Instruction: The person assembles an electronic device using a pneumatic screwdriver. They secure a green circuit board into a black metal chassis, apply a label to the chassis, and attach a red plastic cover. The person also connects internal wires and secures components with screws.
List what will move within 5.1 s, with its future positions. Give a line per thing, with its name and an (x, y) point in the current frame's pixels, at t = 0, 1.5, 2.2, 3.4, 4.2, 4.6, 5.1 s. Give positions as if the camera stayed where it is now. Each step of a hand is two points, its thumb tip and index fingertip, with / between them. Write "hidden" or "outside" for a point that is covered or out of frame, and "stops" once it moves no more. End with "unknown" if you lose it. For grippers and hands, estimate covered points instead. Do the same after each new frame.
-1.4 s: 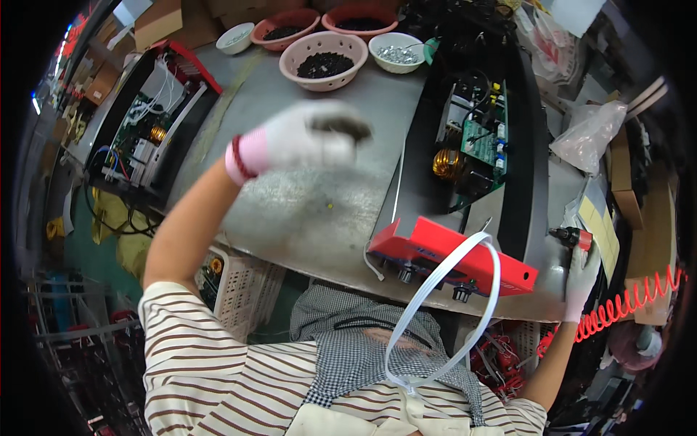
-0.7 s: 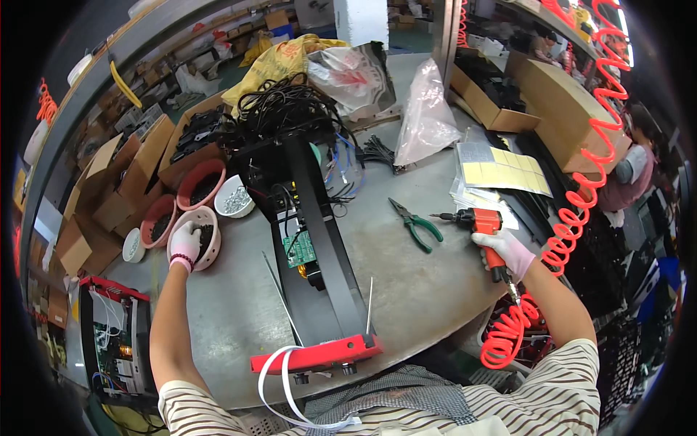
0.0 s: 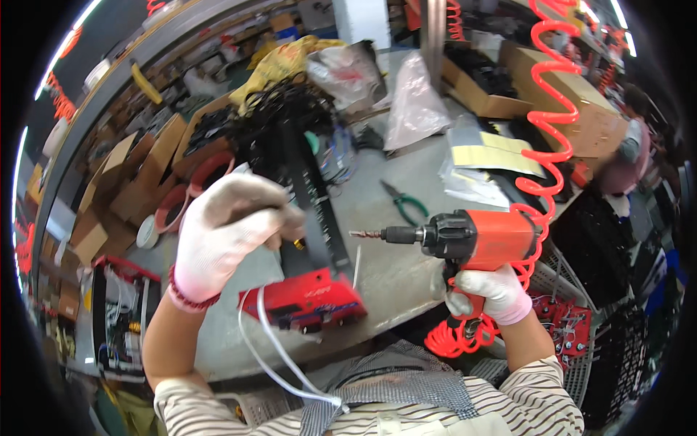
black metal chassis with red front panel and circuit board: (296, 234) (296, 234) (309, 265) (320, 244) (309, 225) stops
orange pneumatic screwdriver: (485, 242) (462, 224) (487, 183) (452, 121) (436, 233) stops
small black screw: hidden (292, 230) (361, 247) hidden hidden hidden hidden
left hand: (277, 211)/(279, 196) (290, 268)/(286, 188) (315, 281)/(324, 241) (268, 223)/(279, 185) (253, 167)/(255, 161) (262, 147)/(264, 143) (267, 146)/(270, 141)
right hand: (463, 280)/(444, 254) (449, 256)/(426, 240) (497, 253)/(497, 236) (460, 161)/(462, 182) (438, 241)/(423, 248) (435, 244)/(425, 254) (433, 246)/(427, 257)

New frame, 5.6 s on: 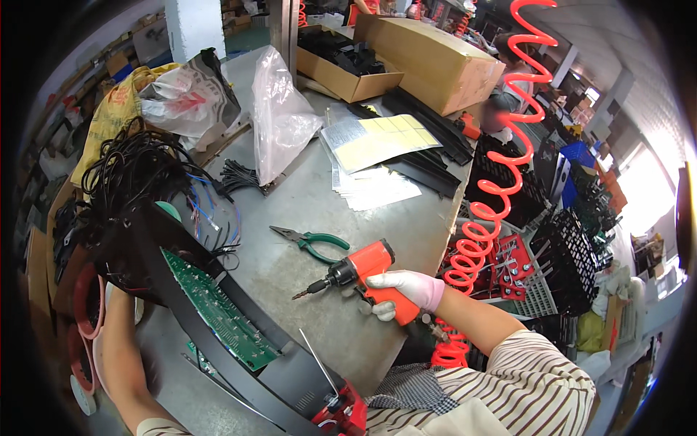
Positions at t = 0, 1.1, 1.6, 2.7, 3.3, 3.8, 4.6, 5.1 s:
black metal chassis with red front panel and circuit board: (223, 322) (223, 322) (223, 322) (225, 365) (228, 369) (220, 370) (236, 343) (236, 343)
orange pneumatic screwdriver: (370, 267) (373, 280) (366, 298) (380, 278) (358, 285) (338, 293) (345, 284) (357, 259)
small silver bolt: hidden (196, 390) (275, 376) (293, 317) (282, 330) (267, 341) hidden hidden
left hand: (125, 250)/(124, 240) (175, 381)/(187, 370) (266, 378)/(271, 366) (269, 374)/(278, 362) (313, 365)/(314, 367) (289, 370)/(263, 344) (185, 378)/(187, 355) (117, 238)/(111, 229)
right hand: (368, 280)/(363, 291) (377, 291)/(357, 300) (375, 315)/(365, 321) (382, 291)/(368, 299) (361, 298)/(350, 309) (340, 305)/(335, 320) (349, 303)/(340, 310) (351, 301)/(346, 297)

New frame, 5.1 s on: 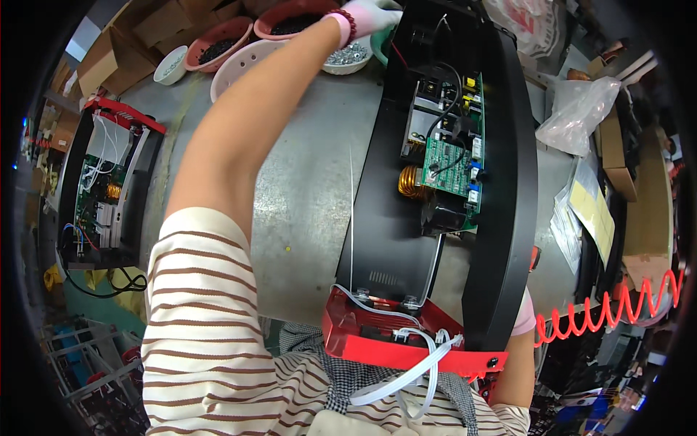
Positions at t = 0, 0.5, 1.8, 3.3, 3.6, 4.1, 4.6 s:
black metal chassis with red front panel and circuit board: (446, 185) (446, 185) (393, 202) (389, 194) (391, 194) (387, 195) (394, 187)
orange pneumatic screwdriver: (534, 258) (534, 263) (510, 256) (510, 258) (509, 258) (509, 254) (515, 257)
left hand: (402, 16)/(399, 7) (365, 52)/(360, 46) (415, 212)/(425, 216) (429, 216)/(427, 210) (430, 222)/(432, 213) (431, 225)/(429, 216) (382, 214)/(383, 198)
right hand: (499, 271)/(491, 263) (498, 274)/(491, 267) (498, 265)/(489, 281) (496, 265)/(489, 279) (496, 267)/(487, 282) (495, 263)/(489, 279) (503, 264)/(489, 271)

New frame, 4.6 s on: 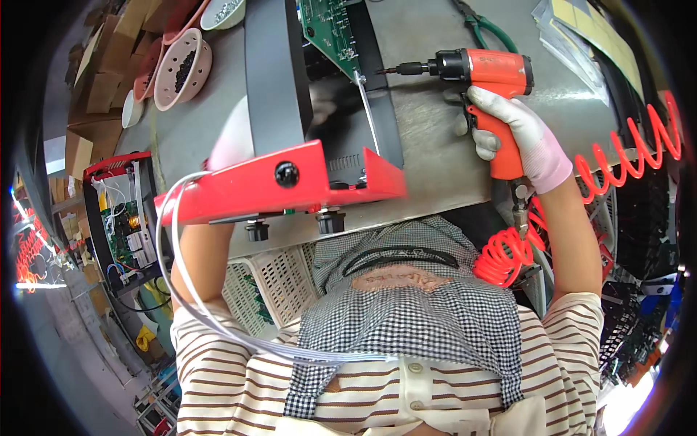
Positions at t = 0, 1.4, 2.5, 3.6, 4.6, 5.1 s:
black metal chassis with red front panel and circuit board: (318, 76) (334, 85) (334, 85) (334, 85) (333, 90) (330, 93)
orange pneumatic screwdriver: (490, 76) (573, 80) (604, 105) (549, 127) outside outside
small black screw: hidden hidden hidden (348, 85) outside (336, 7)
left hand: (300, 103)/(312, 91) (168, 61)/(171, 57) (216, 70)/(267, 74) (273, 111)/(307, 96) (273, 64)/(256, 65) (273, 68)/(257, 68)
right hand: (477, 90)/(469, 108) (584, 91)/(554, 78) (592, 157)/(550, 101) (519, 179)/(500, 153) outside outside

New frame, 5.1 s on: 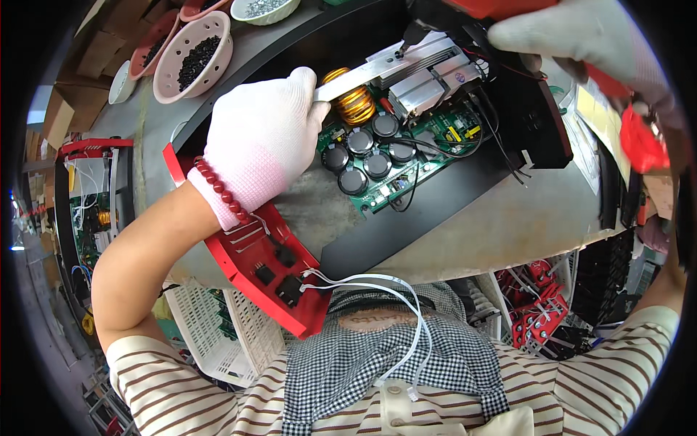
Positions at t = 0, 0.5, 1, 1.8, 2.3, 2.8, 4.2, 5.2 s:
black metal chassis with red front panel and circuit board: (365, 147) (364, 144) (351, 135) (416, 195) (416, 195) (416, 195) (360, 161) (358, 160)
orange pneumatic screwdriver: (501, 9) (495, 14) (584, 50) (591, 245) (585, 251) (600, 187) (597, 73) (579, 52)
small black screw: hidden hidden hidden hidden (425, 161) (414, 90) (384, 64) (388, 59)
left hand: (320, 107)/(300, 100) (321, 105)/(302, 98) (305, 97)/(284, 90) (452, 189)/(450, 197) (459, 201)/(448, 213) (431, 145)/(392, 141) (280, 126)/(289, 106) (286, 116)/(292, 96)
right hand: (500, 29)/(525, 47) (485, 46)/(548, 68) outside/(510, 20) (570, 276)/(553, 234) (560, 285)/(546, 235) (577, 220)/(561, 195) (471, 45)/(516, 59) (501, 19)/(510, 29)

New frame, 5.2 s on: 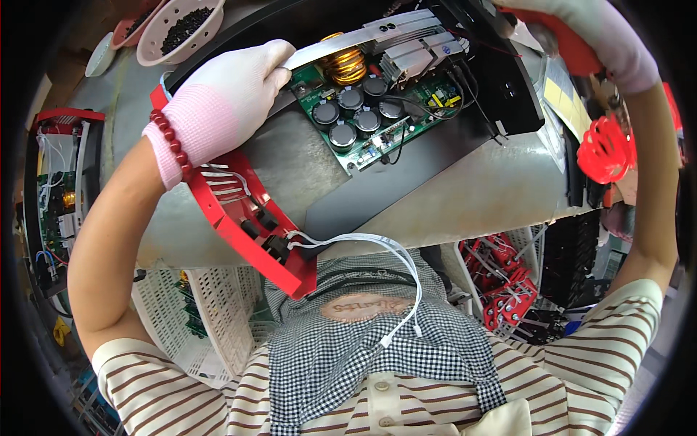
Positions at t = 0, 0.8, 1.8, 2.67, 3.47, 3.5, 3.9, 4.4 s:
black metal chassis with red front panel and circuit board: (348, 114) (344, 111) (352, 113) (361, 114) (423, 128) (427, 130) (461, 139) (445, 120)
orange pneumatic screwdriver: (550, 24) (517, 3) (612, 46) (541, 144) hidden hidden hidden hidden
left hand: (279, 72)/(285, 56) (278, 75)/(282, 59) (283, 64)/(285, 55) (284, 17)/outside (356, 187)/(377, 206) (383, 203)/(396, 219) (252, 62)/(255, 83) outside
right hand: outside/(495, 6) (491, 3)/(490, 1) (592, 33)/(573, 42) (531, 173)/(546, 166) (610, 174)/(595, 124) (632, 158)/(616, 102) (562, 239)/(581, 202) (506, 207)/(553, 161)

